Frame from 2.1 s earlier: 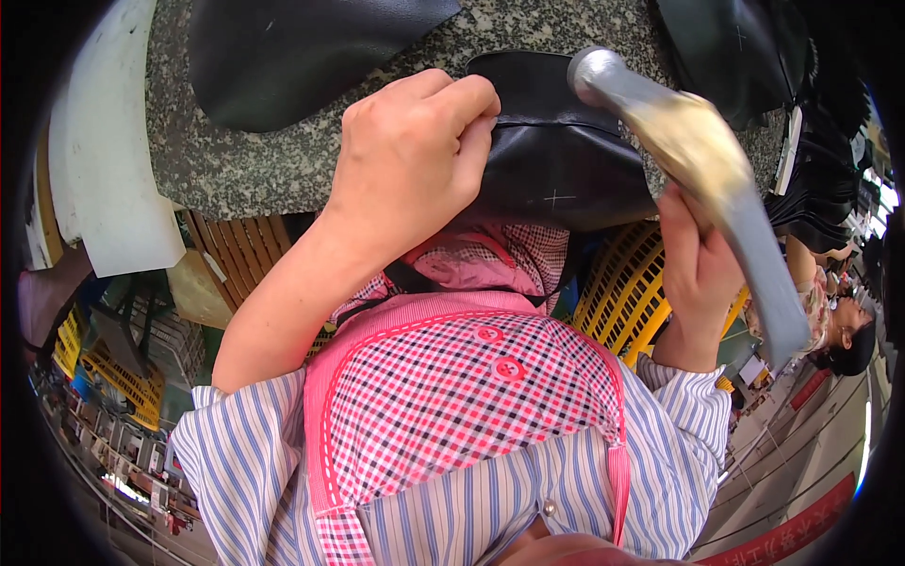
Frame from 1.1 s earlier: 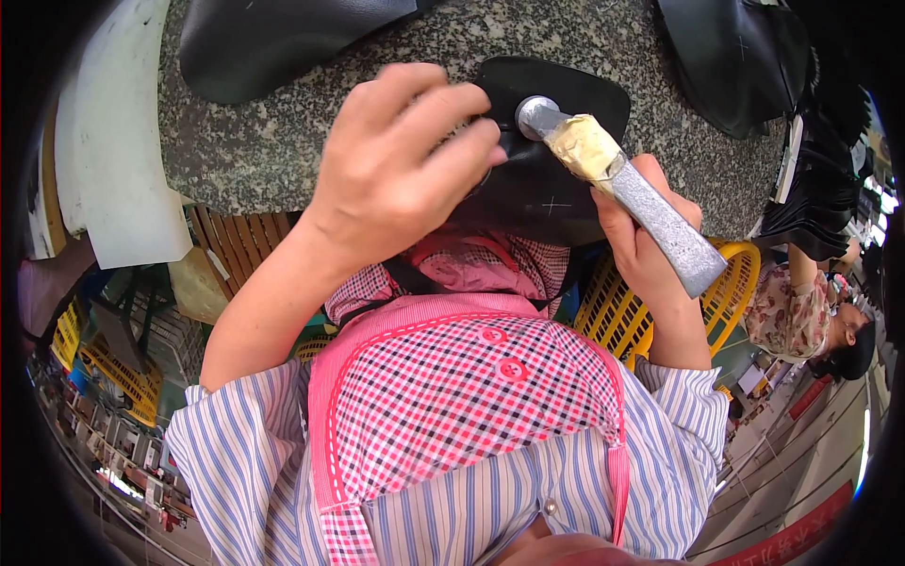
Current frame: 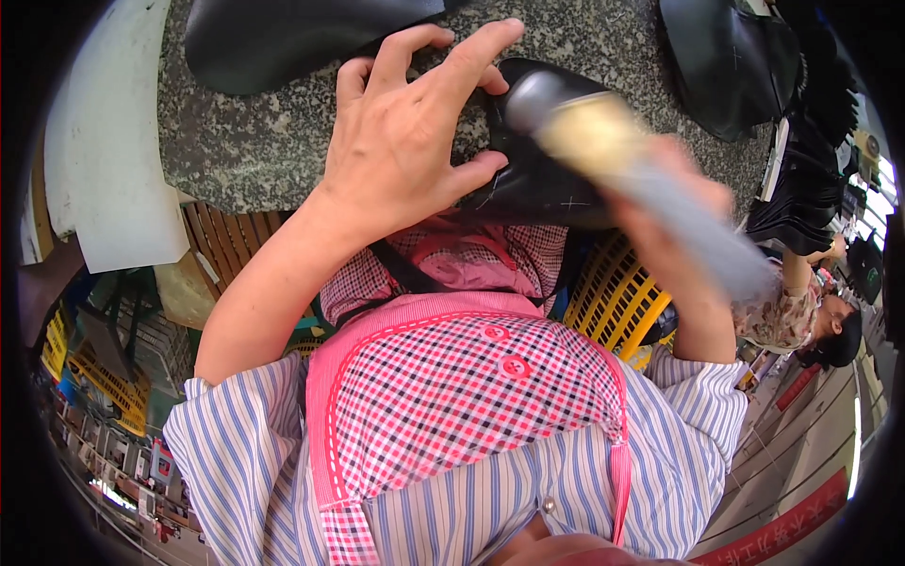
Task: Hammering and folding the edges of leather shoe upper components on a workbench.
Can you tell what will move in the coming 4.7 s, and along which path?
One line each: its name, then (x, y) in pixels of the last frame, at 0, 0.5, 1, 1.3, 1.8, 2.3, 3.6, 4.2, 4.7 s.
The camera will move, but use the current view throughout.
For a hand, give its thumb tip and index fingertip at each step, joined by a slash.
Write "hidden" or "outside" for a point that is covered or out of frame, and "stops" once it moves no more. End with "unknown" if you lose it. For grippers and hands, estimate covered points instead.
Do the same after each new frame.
hammer with taped head: (600, 139) (694, 145) (679, 130) (661, 180) (706, 181) (710, 192) stops
black leather shoe upper: (544, 158) (560, 149) (543, 152) (537, 158) (543, 160) (519, 193) (731, 97) (719, 91) (719, 91)
black leather shoe upper: (286, 28) (286, 28) (286, 28) (286, 28) (286, 28) (286, 28) (286, 28) (310, 7) (364, 124)
left hand: (475, 150)/(515, 34) (467, 160)/(508, 81) (481, 142)/(481, 130) (484, 144)/(483, 131) (520, 164)/(527, 152) (525, 211)/(516, 165) outside outside (408, 78)/(422, 9)
right hand: (612, 177)/(624, 169) (638, 185)/(650, 165) (633, 186)/(637, 161) (655, 214)/(670, 205) (664, 218)/(703, 169) (571, 221)/(559, 193) (798, 133)/(812, 127) outside outside

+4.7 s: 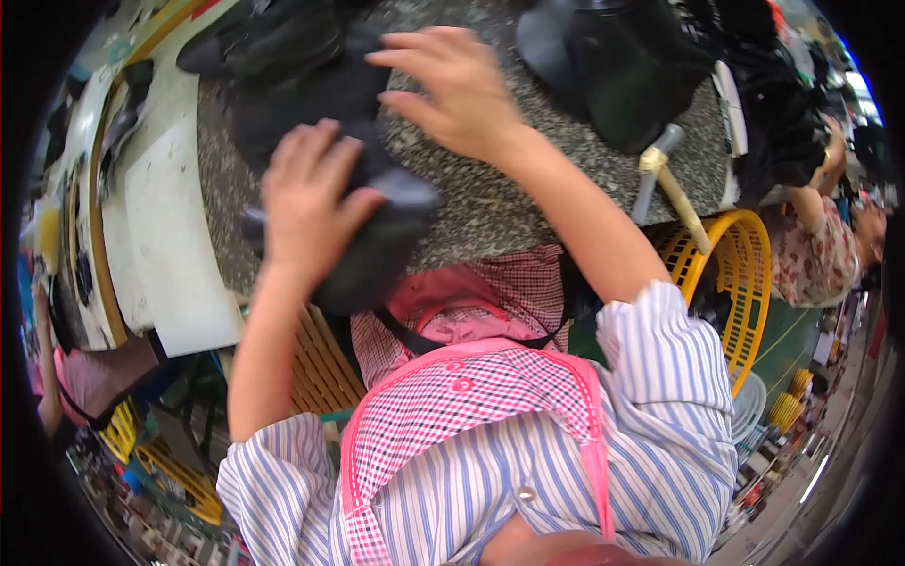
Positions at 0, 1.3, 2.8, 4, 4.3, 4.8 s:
hammer with taped head: (660, 174) (553, 225) (540, 174) (558, 125) (523, 170) (504, 184)
black leather shoe upper: (356, 233) (492, 234) (479, 232) (481, 220) (479, 224) (473, 230)
left hand: (368, 194)/(354, 144) (464, 237)/(483, 196) (448, 202)/(455, 185) (429, 216)/(439, 196) stops
right hand: (396, 103)/(389, 62) (571, 268)/(568, 237) (561, 206)/(559, 183) (538, 180)/(533, 166) (535, 199)/(539, 184) (537, 213)/(545, 204)

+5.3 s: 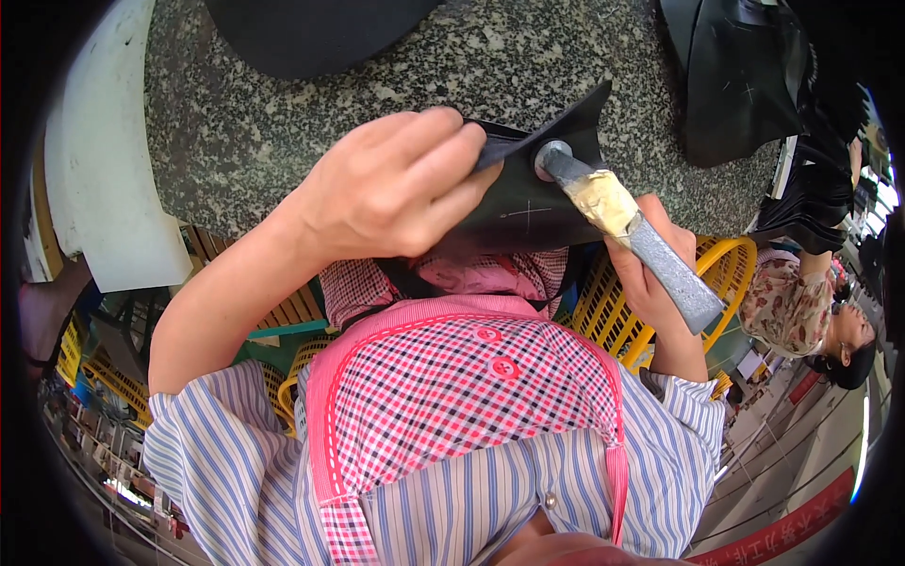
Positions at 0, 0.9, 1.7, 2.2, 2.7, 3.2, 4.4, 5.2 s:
hammer with taped head: (605, 204) (620, 178) (581, 203) (624, 156) (696, 148) (619, 118) (624, 170) (726, 200)
black leather shoe upper: (520, 187) (527, 174) (503, 167) (513, 168) (520, 151) (518, 156) (511, 160) (531, 156)
left hand: (455, 182)/(491, 161) (467, 160)/(497, 138) (444, 152)/(474, 133) (457, 142)/(474, 127) (450, 129)/(449, 121) (446, 120)/(447, 112) (435, 158)/(430, 117) (437, 152)/(464, 98)
right hand: (607, 236)/(622, 223) (616, 203)/(628, 196) (596, 227)/(613, 222) (601, 184)/(611, 170) (641, 186)/(647, 148) (606, 167)/(612, 161) (613, 189)/(614, 162) (717, 226)/(732, 220)

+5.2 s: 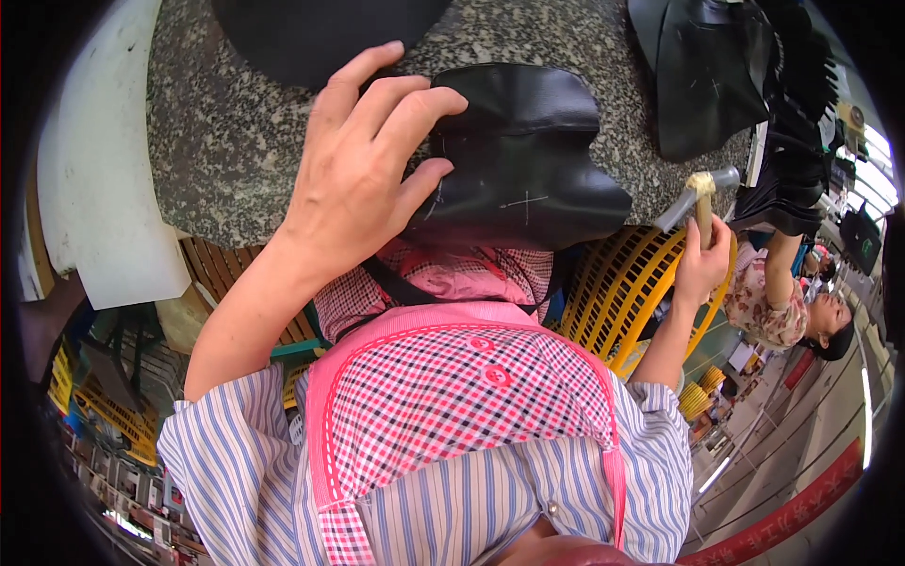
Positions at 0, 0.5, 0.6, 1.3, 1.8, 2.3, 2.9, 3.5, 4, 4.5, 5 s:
hammer with taped head: (701, 194) (695, 153) (695, 153) (695, 153) (695, 153) (695, 153) (695, 153) (695, 153) (695, 153) (756, 196) (595, 101)
black leather shoe upper: (516, 158) (549, 183) (541, 201) (523, 203) (497, 202) (484, 201) (504, 181) (517, 168) (534, 158) (530, 158) (515, 156)
left hand: (429, 159)/(455, 107) (488, 180)/(508, 101) (491, 201)/(513, 131) (472, 193)/(499, 176) (465, 171)/(456, 159) (470, 128)/(452, 128) (441, 204)/(461, 171) (442, 204)/(465, 174) (435, 194)/(472, 165) (453, 138)/(468, 124) (446, 136)/(462, 113)
right hand: (695, 220)/(709, 213) (549, 182)/(574, 96) (546, 181)/(554, 132) (537, 181)/(549, 183) (516, 193)/(541, 207) (508, 189)/(524, 195) (491, 129)/(501, 110) (498, 108)/(516, 79) (626, 124)/(661, 94) (713, 231)/(705, 214) (606, 187)/(604, 150)

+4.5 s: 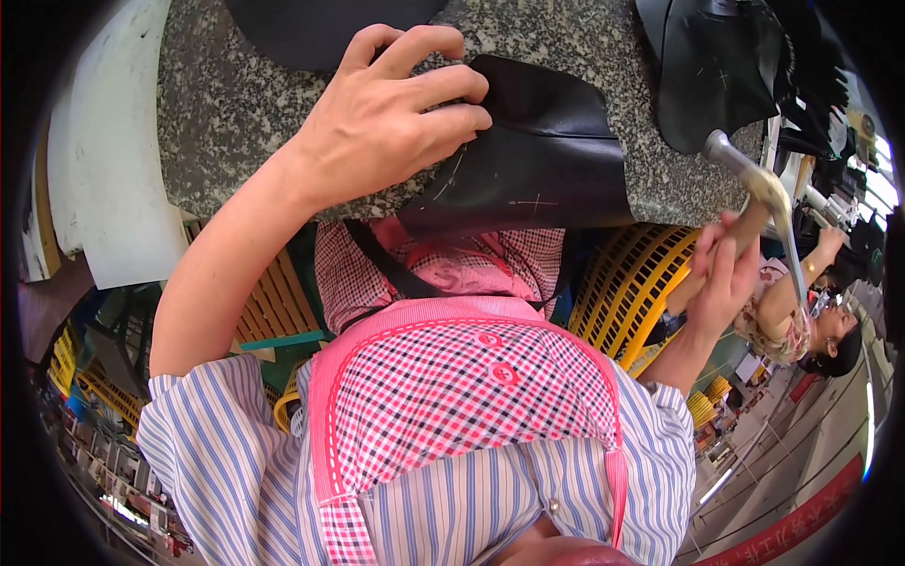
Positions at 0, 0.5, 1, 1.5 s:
hammer with taped head: (765, 194) (599, 95) (581, 106) (576, 108)
black leather shoe upper: (534, 153) (519, 150) (515, 151) (508, 151)
left hand: (456, 132)/(471, 118) (450, 130)/(465, 108) (455, 136)/(458, 110) (452, 135)/(492, 48)
right hand: (721, 231)/(714, 213) (611, 183)/(609, 144) (608, 191)/(611, 166) (607, 184)/(608, 155)

